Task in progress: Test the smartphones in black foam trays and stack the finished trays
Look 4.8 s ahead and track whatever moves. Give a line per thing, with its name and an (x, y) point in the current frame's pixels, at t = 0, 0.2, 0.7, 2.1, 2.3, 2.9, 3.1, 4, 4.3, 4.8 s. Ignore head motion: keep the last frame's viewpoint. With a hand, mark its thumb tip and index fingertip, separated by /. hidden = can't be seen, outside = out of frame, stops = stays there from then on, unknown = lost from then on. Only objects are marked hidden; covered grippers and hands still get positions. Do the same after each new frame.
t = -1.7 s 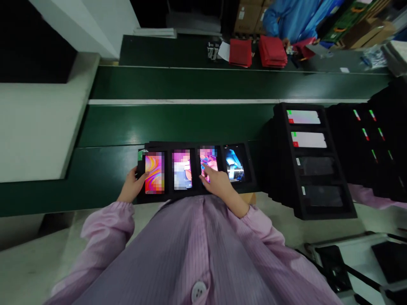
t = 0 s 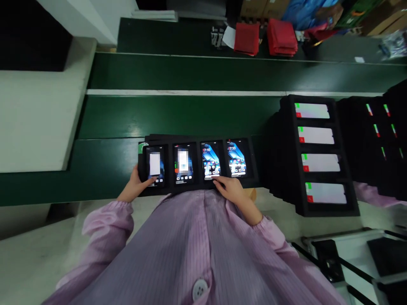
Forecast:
left hand: (155, 174)/(142, 161) (153, 172)/(140, 160) (151, 169)/(138, 158) (149, 168)/(145, 162) (150, 167)/(146, 163) (147, 165)/(146, 162) (148, 165)/(147, 162) (148, 155)/(147, 157) (149, 159)/(147, 160) (149, 161)/(146, 162)
right hand: (213, 181)/(209, 177) (214, 176)/(211, 169) (243, 171)/(237, 170) (174, 170)/(173, 167) (179, 168)/(176, 163) (192, 169)/(185, 165) (187, 166)/(183, 160) (215, 161)/(210, 156) (212, 163)/(208, 157) (209, 163)/(205, 157)

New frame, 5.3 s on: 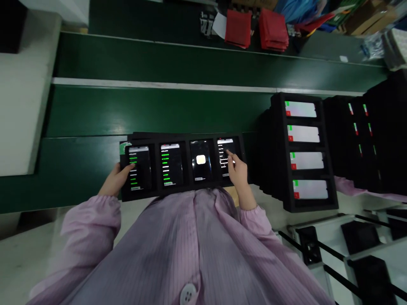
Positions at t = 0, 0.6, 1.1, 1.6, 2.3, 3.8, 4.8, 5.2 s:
right hand: (228, 156)/(223, 151) (229, 154)/(223, 151) (215, 156)/(210, 152) (188, 159)/(183, 153) (174, 161)/(170, 156) (238, 164)/(231, 160) (187, 183)/(184, 178) (169, 187)/(169, 185)

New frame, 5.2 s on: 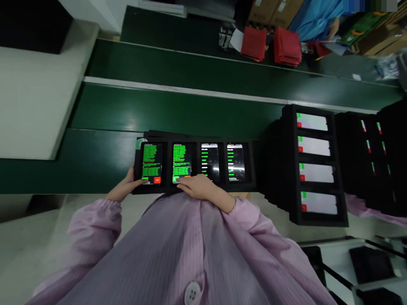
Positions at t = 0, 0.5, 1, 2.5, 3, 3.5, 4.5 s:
black foam tray of four smartphones with a green sticker: (196, 164) (196, 164) (196, 164) (193, 168) (248, 145) (325, 163) (325, 163)
left hand: (147, 176)/(140, 161) (145, 176)/(142, 162) (141, 176)/(141, 161) (132, 172)/(132, 174) unknown
right hand: (177, 185)/(177, 184) (195, 177)/(190, 174) (184, 180)/(180, 178) (248, 165)/(245, 170) (324, 219)/(310, 214) (338, 233)/(339, 239) (183, 171)/(183, 165)

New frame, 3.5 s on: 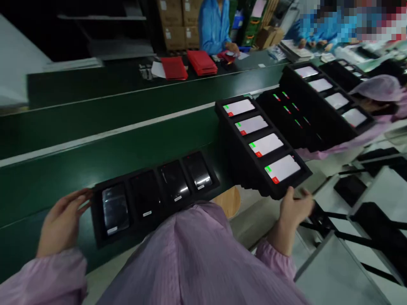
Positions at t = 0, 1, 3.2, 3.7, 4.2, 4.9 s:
right hand: (293, 181)/(297, 186) (151, 204)/(148, 197) (209, 176)/(213, 180) (198, 175)/(196, 168) (164, 202)/(159, 194) (161, 214)/(158, 214)

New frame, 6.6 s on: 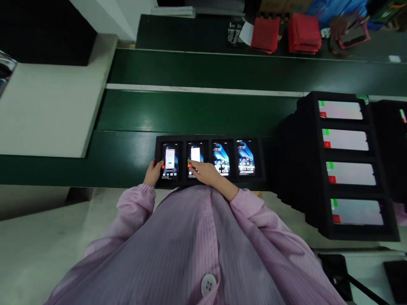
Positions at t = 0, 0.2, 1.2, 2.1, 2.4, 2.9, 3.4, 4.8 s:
right hand: (189, 168)/(186, 161) (191, 166)/(187, 160) (226, 177)/(221, 176) (225, 166)/(222, 163) (219, 167)/(215, 162) (249, 178)/(242, 177) (245, 168)/(240, 164) (245, 154)/(241, 150)

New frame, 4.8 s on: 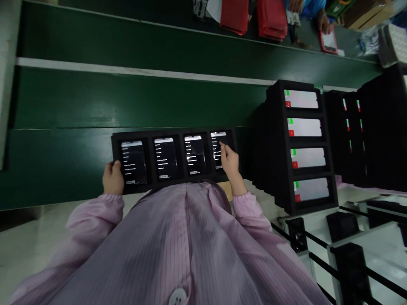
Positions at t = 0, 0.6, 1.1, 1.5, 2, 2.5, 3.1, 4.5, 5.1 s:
left hand: (115, 160)/(118, 163) (115, 161)/(119, 163) (120, 157)/(119, 156) (124, 149)/(121, 149) (118, 162)/(119, 160) (120, 158)/(123, 158) (121, 154)/(124, 157) (120, 153)/(124, 156) (117, 161)/(120, 162)
right hand: (220, 146)/(216, 142) (197, 149)/(194, 145) (169, 151)/(165, 148) (179, 153)/(174, 150) (169, 161)/(163, 156) (171, 153)/(166, 148) (197, 151)/(193, 147) (213, 153)/(207, 150) (170, 177)/(165, 175)

